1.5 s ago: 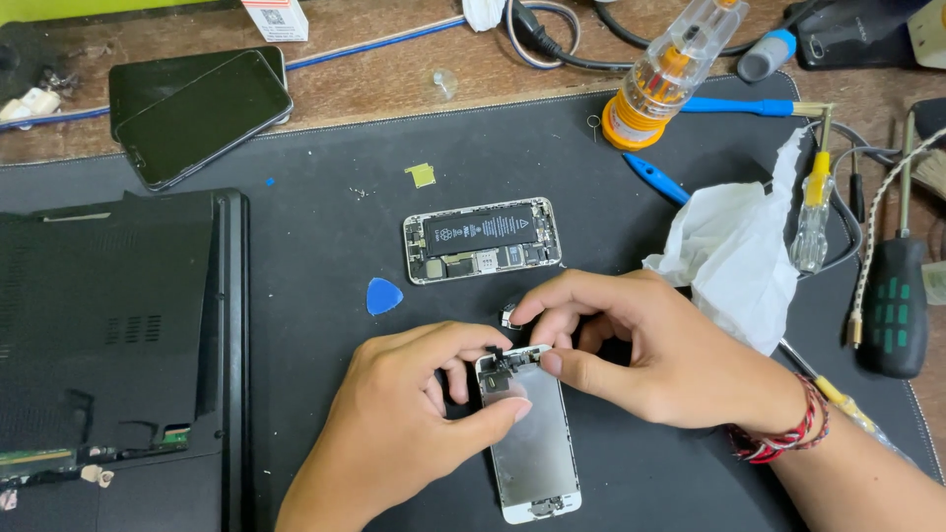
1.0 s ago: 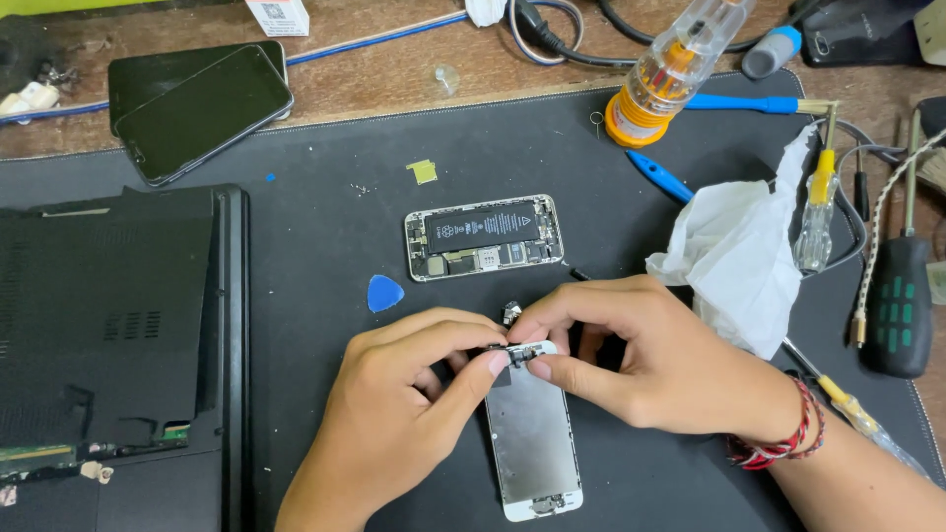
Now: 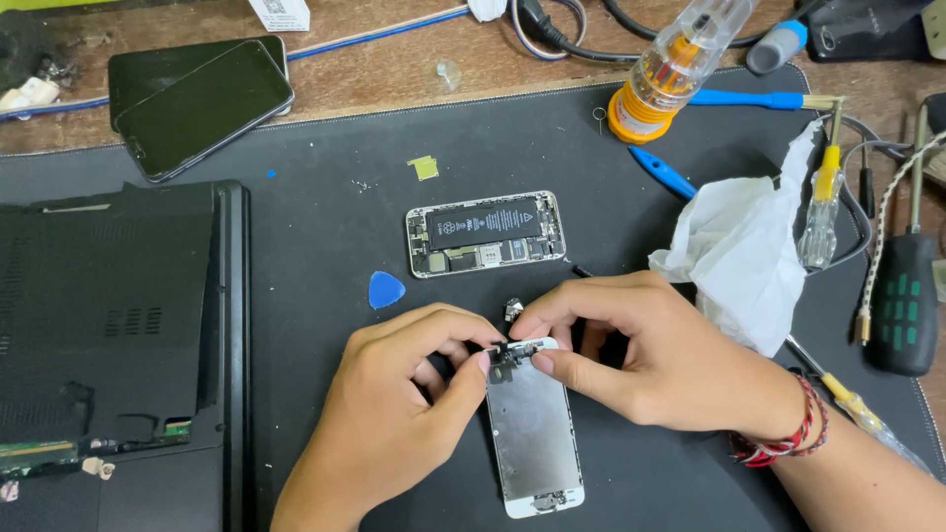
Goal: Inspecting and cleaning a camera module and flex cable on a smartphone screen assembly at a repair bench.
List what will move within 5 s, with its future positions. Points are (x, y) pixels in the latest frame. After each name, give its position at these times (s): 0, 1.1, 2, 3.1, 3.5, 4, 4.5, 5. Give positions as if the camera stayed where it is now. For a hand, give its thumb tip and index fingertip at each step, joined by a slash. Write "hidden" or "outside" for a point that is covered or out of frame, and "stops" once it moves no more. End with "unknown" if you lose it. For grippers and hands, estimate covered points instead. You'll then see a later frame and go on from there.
left hand: (478, 352)/(500, 350) (490, 373)/(503, 354) (482, 355)/(499, 354) (483, 361)/(498, 355) (491, 362)/(498, 359) (497, 370)/(500, 360) (488, 365)/(503, 350) (512, 391)/(507, 353)
right hand: (538, 359)/(515, 338) (530, 354)/(523, 348) (534, 348)/(536, 348) (536, 344)/(538, 344) (535, 350)/(538, 353) (543, 370)/(543, 371) (527, 407)/(518, 382) (546, 376)/(538, 378)

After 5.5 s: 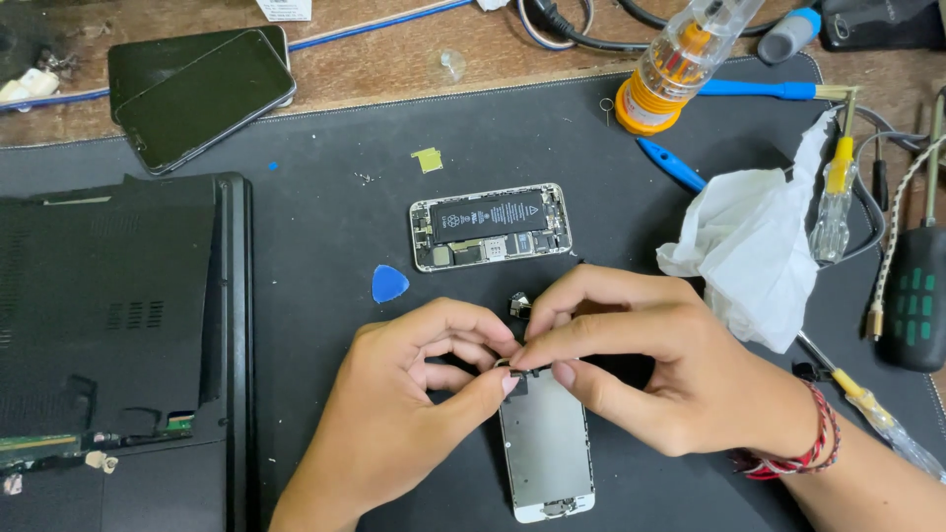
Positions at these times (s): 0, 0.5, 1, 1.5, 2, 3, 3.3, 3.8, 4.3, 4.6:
left hand: (510, 378)/(515, 347) (510, 379)/(515, 348) (511, 392)/(517, 358) (524, 397)/(526, 365) (524, 401)/(528, 372) (515, 369)/(524, 370) (500, 352)/(514, 358) (494, 356)/(511, 350) (495, 354)/(520, 358) (500, 342)/(512, 378)
right hand: (556, 360)/(513, 364) (539, 370)/(517, 355) (553, 385)/(535, 380) (549, 395)/(546, 394) (553, 399)/(549, 381) (542, 374)/(540, 377) (551, 372)/(533, 353) (521, 394)/(522, 365) (548, 364)/(549, 365) (552, 362)/(556, 364)

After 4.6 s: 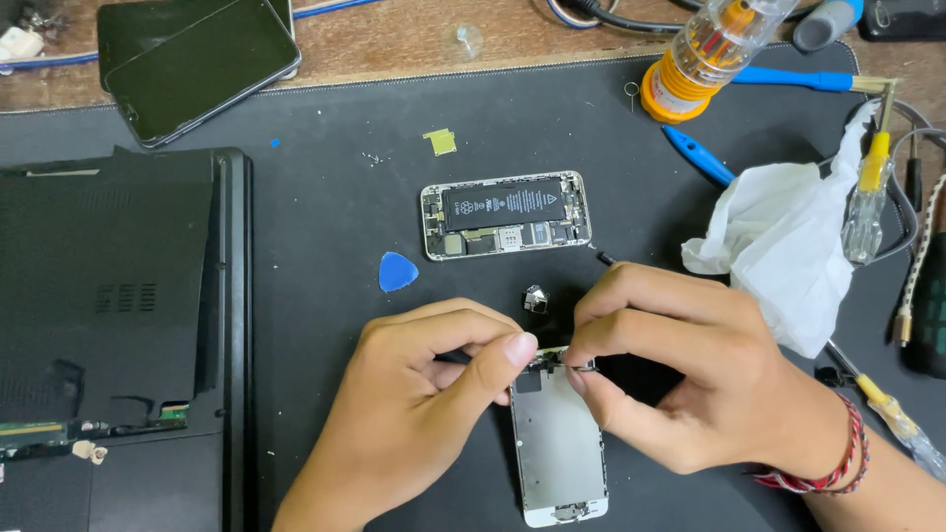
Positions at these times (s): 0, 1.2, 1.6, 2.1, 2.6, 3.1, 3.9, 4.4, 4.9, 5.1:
white smartphone screen assembly with flex cables: (559, 437) (562, 442) (563, 443) (561, 443) (559, 445) (556, 446) (557, 447) (559, 443) (562, 341) (582, 311)
left hand: (519, 340)/(529, 377) (532, 391)/(540, 366) (544, 424)/(555, 363) (528, 372)/(545, 369) (529, 369)/(540, 364) (525, 372)/(539, 365) (526, 370)/(541, 365) (525, 374)/(541, 363) (495, 323)/(490, 287) (511, 325)/(502, 284)
right hand: (577, 363)/(580, 365) (583, 380)/(582, 380) (582, 377)/(586, 378) (585, 379)/(583, 379) (570, 384)/(568, 370) (569, 387)/(573, 380) (555, 384)/(575, 378) (552, 399)/(554, 354) (577, 318)/(567, 258) (570, 308)/(578, 284)

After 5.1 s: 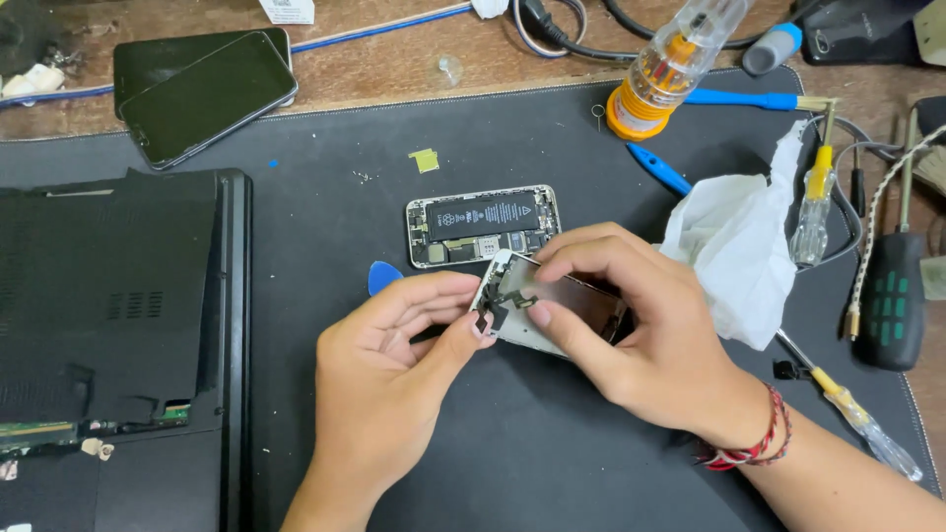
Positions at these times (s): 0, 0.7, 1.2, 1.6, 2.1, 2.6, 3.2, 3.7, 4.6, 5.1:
white smartphone screen assembly with flex cables: (547, 309) (551, 320) (554, 323) (549, 322) (548, 323) (550, 325) (556, 329) (568, 338) (560, 346) (586, 338)
left hand: (485, 323)/(476, 287) (496, 335)/(485, 275) (498, 338)/(487, 275) (497, 337)/(483, 274) (497, 336)/(486, 275) (498, 337)/(488, 277) (502, 345)/(491, 281) (502, 353)/(506, 297) (508, 364)/(515, 324) (523, 392)/(529, 317)
right hand: (536, 306)/(542, 284) (517, 313)/(513, 299) (516, 312)/(513, 300) (518, 306)/(511, 292) (517, 307)/(511, 292) (519, 310)/(507, 297) (524, 313)/(516, 293) (530, 328)/(543, 307) (534, 352)/(548, 346) (555, 344)/(565, 329)

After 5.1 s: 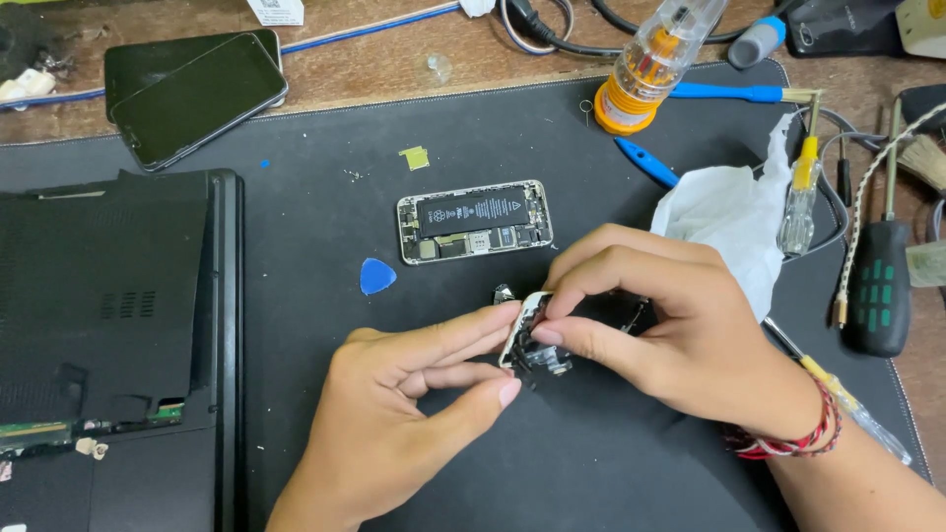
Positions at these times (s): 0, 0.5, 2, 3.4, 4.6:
white smartphone screen assembly with flex cables: (569, 328) (584, 341) (538, 339) (561, 376) (520, 380)
left hand: (509, 383)/(513, 309) (541, 403)/(517, 317) (479, 311)/(503, 309) (521, 376)/(526, 374) (494, 372)/(512, 367)
right hand: (538, 335)/(548, 320) (565, 336)/(564, 358) (547, 315)/(529, 289) (572, 391)/(596, 346) (547, 379)/(559, 369)

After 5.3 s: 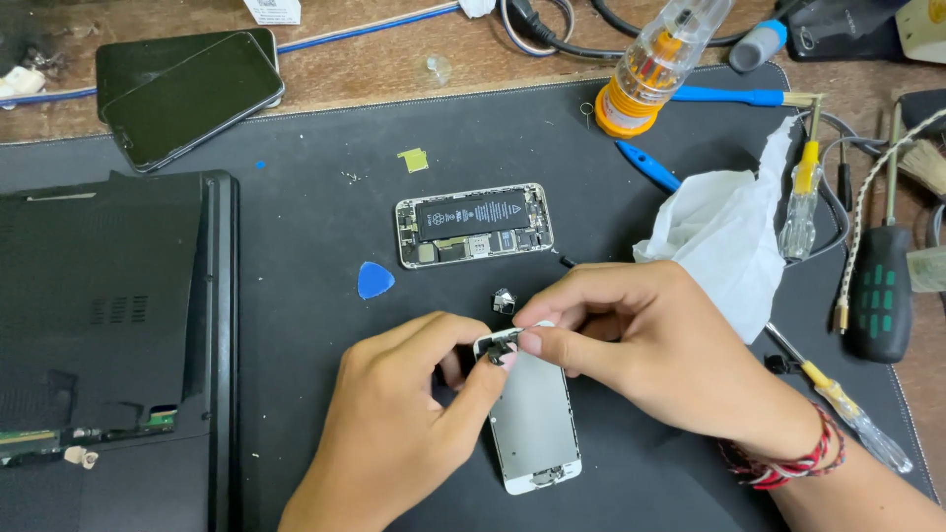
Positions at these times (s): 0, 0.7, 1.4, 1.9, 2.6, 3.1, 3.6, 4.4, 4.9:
small shiny metal bracket: (504, 301) (504, 301) (504, 301) (504, 301) (499, 301) (502, 297) (506, 299) (503, 299) (524, 308)
left hand: (497, 357)/(491, 357) (472, 328)/(487, 325) (475, 329)/(484, 325) (472, 329)/(485, 322) (479, 332)/(481, 317) (479, 332)/(486, 323) (478, 335)/(496, 326) (478, 336)/(488, 311) (478, 336)/(485, 315)
right hand: (521, 337)/(507, 334) (506, 333)/(494, 319) (546, 336)/(501, 326) (532, 303)/(512, 276) (516, 299)/(503, 290) (509, 306)/(490, 282) (518, 300)/(510, 303) (504, 303)/(502, 288) (536, 310)/(518, 301)

